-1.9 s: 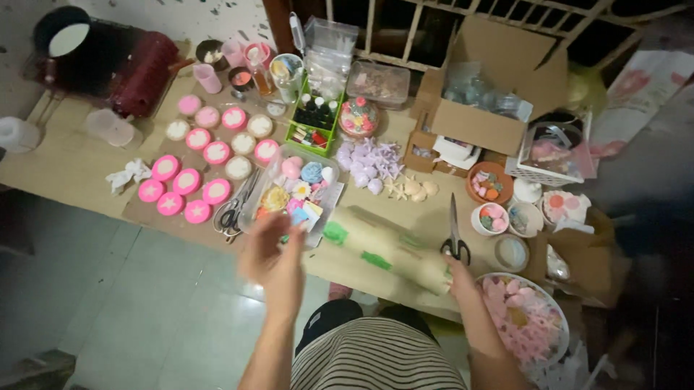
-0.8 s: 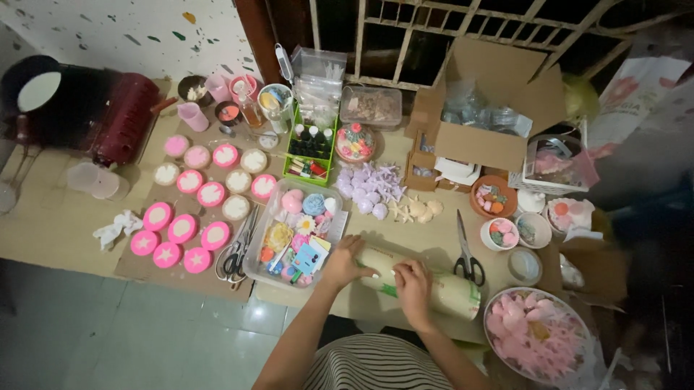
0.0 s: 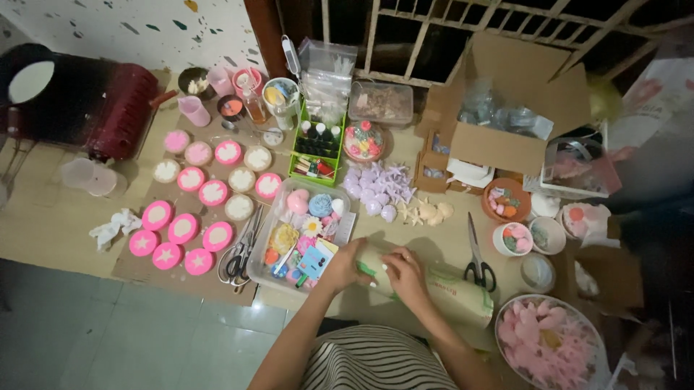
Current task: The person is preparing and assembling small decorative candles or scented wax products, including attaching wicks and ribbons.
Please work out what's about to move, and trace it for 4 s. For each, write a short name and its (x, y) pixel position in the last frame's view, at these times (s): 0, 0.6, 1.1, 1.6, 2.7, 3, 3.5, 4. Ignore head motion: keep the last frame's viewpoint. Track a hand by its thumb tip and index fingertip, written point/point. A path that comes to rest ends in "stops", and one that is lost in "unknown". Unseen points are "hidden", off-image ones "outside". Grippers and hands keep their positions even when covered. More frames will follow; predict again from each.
left hand: (372, 285)/(364, 239) (368, 292)/(364, 247) (370, 291)/(363, 247) (371, 285)/(365, 243) (371, 273)/(366, 240) (371, 273)/(367, 240) (370, 271)/(367, 239) (367, 253)/(374, 250)
right hand: (388, 268)/(384, 260) (383, 278)/(381, 269) (381, 265)/(380, 261) (386, 264)/(383, 255) (386, 257)/(384, 249) (387, 252)/(387, 250) (385, 257)/(387, 253) (387, 259)/(391, 257)

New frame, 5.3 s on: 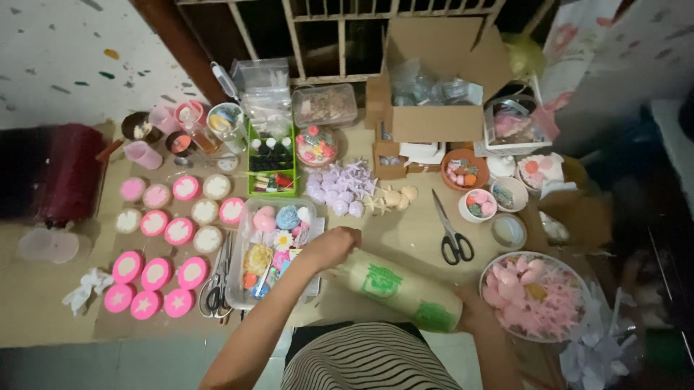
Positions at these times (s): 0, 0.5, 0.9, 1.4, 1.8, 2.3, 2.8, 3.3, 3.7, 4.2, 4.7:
roll of cling film with green print: (397, 289) (384, 275) (388, 275) (386, 280) (386, 281) (393, 269) (392, 269) (393, 276) (394, 277) (384, 271) (385, 270)
pink wax starfish: hidden hidden hidden hidden hidden hidden hidden hidden (431, 236) (346, 234) (347, 239)
left hand: (348, 251)/(354, 246) (339, 235)/(345, 234) (334, 231)/(347, 233) (329, 236)/(341, 234) (327, 250)/(340, 245) (329, 247)/(343, 243) (321, 242)/(335, 238) (323, 247)/(337, 242) (332, 241)/(347, 239) (330, 231)/(347, 228) (331, 230)/(346, 225)
right hand: (447, 291)/(445, 284) (447, 284)/(455, 282) (387, 256)/(384, 240) (383, 255)/(379, 252) (383, 257)/(379, 255) (407, 248)/(403, 243) (550, 288)/(556, 297) (563, 284)/(567, 291) (443, 244)/(442, 233) (351, 230)/(343, 230) (355, 241)/(346, 233)

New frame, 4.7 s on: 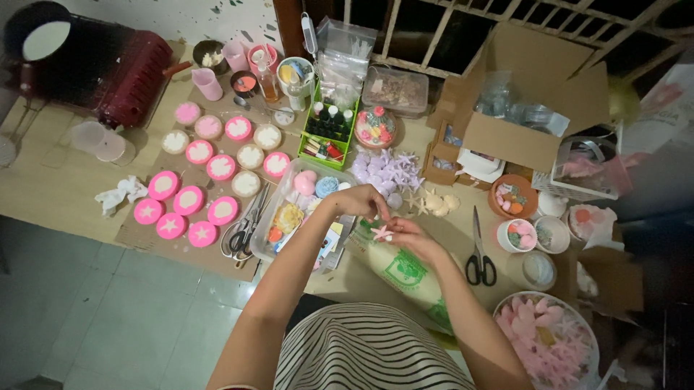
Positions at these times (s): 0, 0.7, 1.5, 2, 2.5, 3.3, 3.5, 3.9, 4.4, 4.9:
roll of cling film with green print: (412, 275) (411, 276) (417, 274) (439, 279) stops
black-handled scissors: (479, 253) (479, 253) (479, 253) (479, 253) (479, 253) (479, 253) (479, 253) (479, 259) (479, 275) (435, 309)
pink wax starfish: (382, 233) (382, 235) (386, 235) (387, 237) (389, 245) (387, 245) (387, 246) (385, 245) (392, 238) (393, 234)
left hand: (369, 219)/(385, 219) (371, 219)/(388, 219) (374, 227)/(387, 224) (377, 250)/(387, 229) (386, 250)/(390, 238) (386, 251)/(389, 242) (382, 251)/(385, 244) (377, 248)/(384, 244) (386, 242)/(391, 238) (386, 237)/(390, 235)
right hand: (389, 238)/(382, 227) (384, 246)/(378, 230) (388, 245)/(383, 224) (388, 248)/(386, 236) (394, 247)/(391, 244) (393, 254)/(389, 242) (392, 253)/(393, 241) (474, 275)/(490, 273) (490, 297)/(490, 292) (463, 321)/(422, 346)

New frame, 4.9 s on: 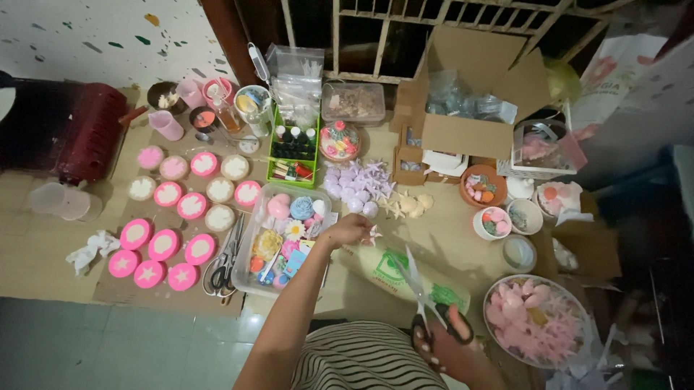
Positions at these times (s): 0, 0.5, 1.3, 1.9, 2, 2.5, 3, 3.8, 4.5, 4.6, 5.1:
black-handled scissors: (423, 300) (397, 279) (419, 274) (423, 271) (419, 266) (384, 257) (474, 239) (477, 217) stops
pink wax starfish: (374, 234) (375, 233) (374, 232) (370, 229) (370, 228) (370, 229) (374, 205) (411, 222) (420, 273) (420, 277) (411, 302)
piece of clear cling film: hidden hidden hidden hidden hidden (379, 234) (390, 203) (414, 238) (423, 275) (423, 278) (415, 306)
left hand: (368, 239)/(371, 236) (374, 234)/(373, 235) (371, 232)/(376, 230) (368, 229)/(371, 229) (369, 230)/(371, 229) (369, 231)/(372, 228) (371, 207)/(374, 202) (399, 223)/(402, 217) (410, 265)/(415, 260) (410, 272)/(415, 265) (402, 293)/(407, 286)
right hand: (452, 306)/(418, 338) (426, 280)/(387, 302) (437, 296)/(441, 269) (442, 295)/(443, 267) (439, 292)/(441, 264) (403, 277)/(408, 260) (463, 255)/(477, 260) (431, 251)/(430, 227) (426, 263)/(436, 257) (430, 269)/(441, 263) (425, 297)/(446, 293)

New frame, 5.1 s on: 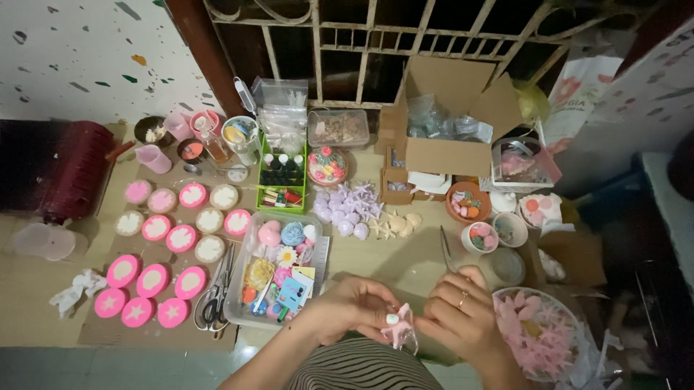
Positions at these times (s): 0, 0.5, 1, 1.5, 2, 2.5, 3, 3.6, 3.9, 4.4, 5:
pink wax starfish: (400, 326) (393, 300) (395, 305) (403, 305) (399, 306) (407, 313) (410, 315) (409, 318) (413, 318) (403, 299) (403, 285)
piece of clear cling film: (404, 329) (399, 299) (409, 308) (407, 308) (401, 307) (410, 311) (412, 315) (411, 317) (414, 318) (404, 299) (404, 285)
left hand: (391, 318)/(397, 310) (389, 303)/(388, 293) (387, 306)/(393, 296) (400, 308)/(405, 301) (399, 317)/(409, 296) (402, 320)/(409, 301) (403, 323)/(406, 311) (406, 325)/(407, 314) (411, 326)/(413, 314) (406, 307)/(414, 293) (411, 297)/(409, 289)
right hand: (413, 321)/(433, 315) (431, 310)/(422, 289) (433, 309)/(435, 307) (414, 301)/(409, 292) (400, 311)/(395, 314) (431, 310)/(424, 299) (432, 315)/(424, 308) (425, 313)/(425, 309) (429, 315)/(423, 309) (412, 304)/(412, 294) (422, 300)/(420, 291)

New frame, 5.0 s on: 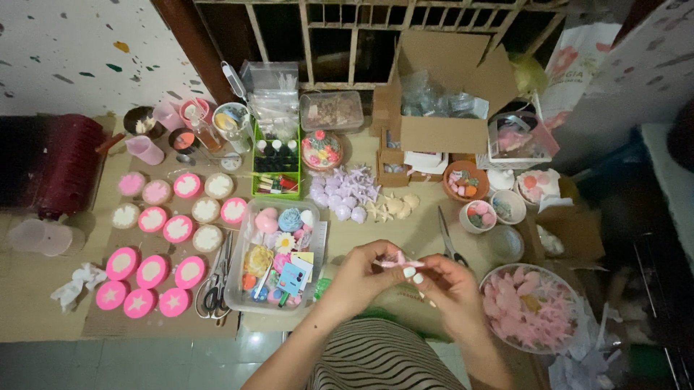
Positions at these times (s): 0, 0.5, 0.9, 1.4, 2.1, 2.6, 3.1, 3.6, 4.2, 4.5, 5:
pink wax starfish: (399, 263) (409, 274) (410, 279) (409, 283) (409, 285) (406, 277) (408, 281) (411, 287) (414, 296) (409, 292) (405, 281)
piece of clear cling film: (400, 263) (415, 271) (414, 278) (412, 282) (410, 285) (407, 277) (409, 281) (412, 287) (414, 296) (409, 292) (405, 281)
left hand: (407, 274)/(405, 266) (409, 282)/(409, 266) (411, 291)/(413, 274) (408, 291)/(411, 276) (411, 293)/(410, 277) (406, 283)/(403, 270) (409, 289)/(407, 275) (411, 297)/(410, 278) (411, 304)/(410, 287) (409, 300)/(407, 284) (410, 290)/(410, 277)
right hand: (418, 277)/(416, 269) (435, 288)/(429, 251) (434, 284)/(430, 275) (429, 283)/(430, 273) (420, 280)/(409, 273) (437, 266)/(426, 267) (433, 289)/(425, 284) (434, 296)/(431, 296) (424, 295)/(418, 297) (418, 290)/(407, 286) (413, 291)/(400, 285)

